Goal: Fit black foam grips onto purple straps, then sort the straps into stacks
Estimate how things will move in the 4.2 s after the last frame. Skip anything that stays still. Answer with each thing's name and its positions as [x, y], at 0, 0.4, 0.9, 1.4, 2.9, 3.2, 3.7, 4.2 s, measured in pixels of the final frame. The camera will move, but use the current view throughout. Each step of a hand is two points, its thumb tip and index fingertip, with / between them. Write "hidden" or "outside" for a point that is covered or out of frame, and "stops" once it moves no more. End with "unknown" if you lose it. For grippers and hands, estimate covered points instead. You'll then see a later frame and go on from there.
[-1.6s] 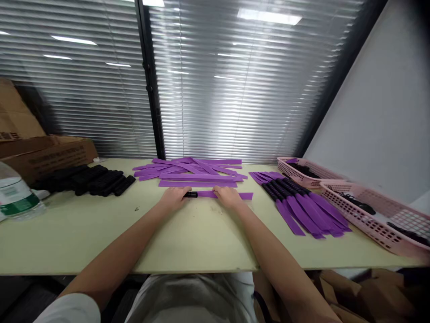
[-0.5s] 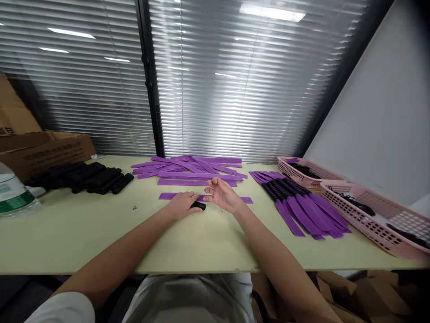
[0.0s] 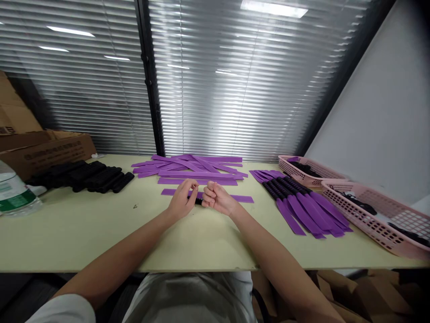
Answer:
right hand: [214, 181]/[213, 191] [202, 185]/[205, 197] [202, 186]/[205, 198] stops

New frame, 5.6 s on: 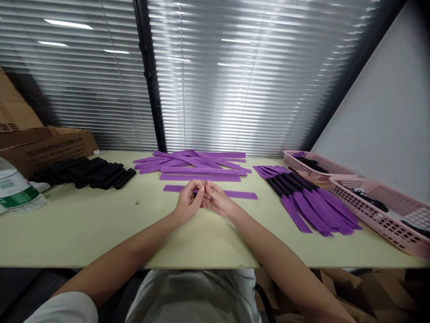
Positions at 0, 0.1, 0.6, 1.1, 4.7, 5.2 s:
left hand: [205, 189]/[204, 190] [205, 189]/[204, 190] [205, 190]/[204, 191] [205, 190]/[204, 191] [214, 207]/[217, 208] [216, 210]/[219, 209]
right hand: [206, 186]/[210, 192] [207, 186]/[210, 192] [206, 186]/[210, 193] [206, 186]/[210, 192] [200, 212]/[206, 201] unknown

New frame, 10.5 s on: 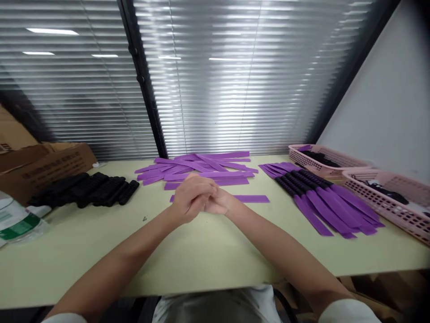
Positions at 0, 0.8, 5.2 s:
left hand: [209, 193]/[217, 195] [202, 170]/[207, 170] [176, 248]/[196, 237]
right hand: [196, 185]/[192, 189] [205, 167]/[193, 170] unknown

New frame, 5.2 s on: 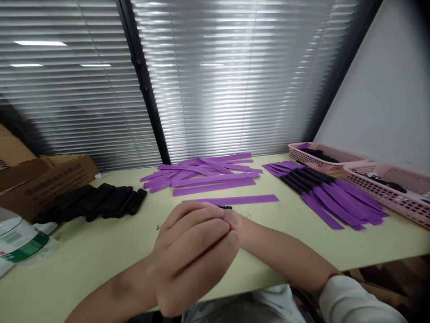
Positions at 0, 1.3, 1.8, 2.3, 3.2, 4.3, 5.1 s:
black foam grip: [222, 207] [222, 207] [222, 207] [216, 207] [132, 151] [154, 150] [136, 155]
purple strap: [230, 201] [230, 201] [230, 201] [230, 201] [244, 202] [218, 194] hidden

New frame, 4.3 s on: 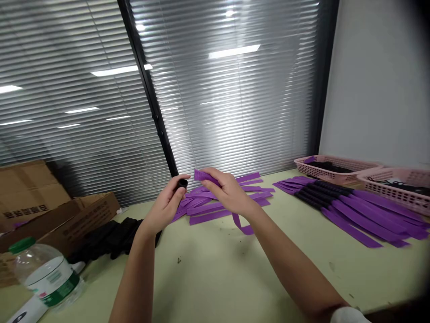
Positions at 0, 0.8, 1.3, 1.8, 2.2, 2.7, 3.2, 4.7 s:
black foam grip: [182, 185] [173, 191] [173, 188] [178, 189] [195, 202] [195, 215] [212, 205] [202, 200]
purple strap: [235, 214] [232, 229] [234, 231] [222, 225] [241, 221] [238, 225] [243, 224] [243, 228]
left hand: [185, 188]/[190, 176] [200, 203]/[197, 187] [194, 196]/[198, 190] [206, 193]/[205, 191] [229, 201]/[221, 203] [226, 208]/[225, 214] [218, 209]/[220, 209] [214, 204]/[220, 195]
right hand: [203, 181]/[195, 175] [203, 193]/[198, 199] [197, 197]/[198, 198] [211, 188]/[218, 201] [226, 200]/[234, 211] [225, 208]/[236, 217] [222, 202]/[239, 209] [214, 203]/[216, 206]

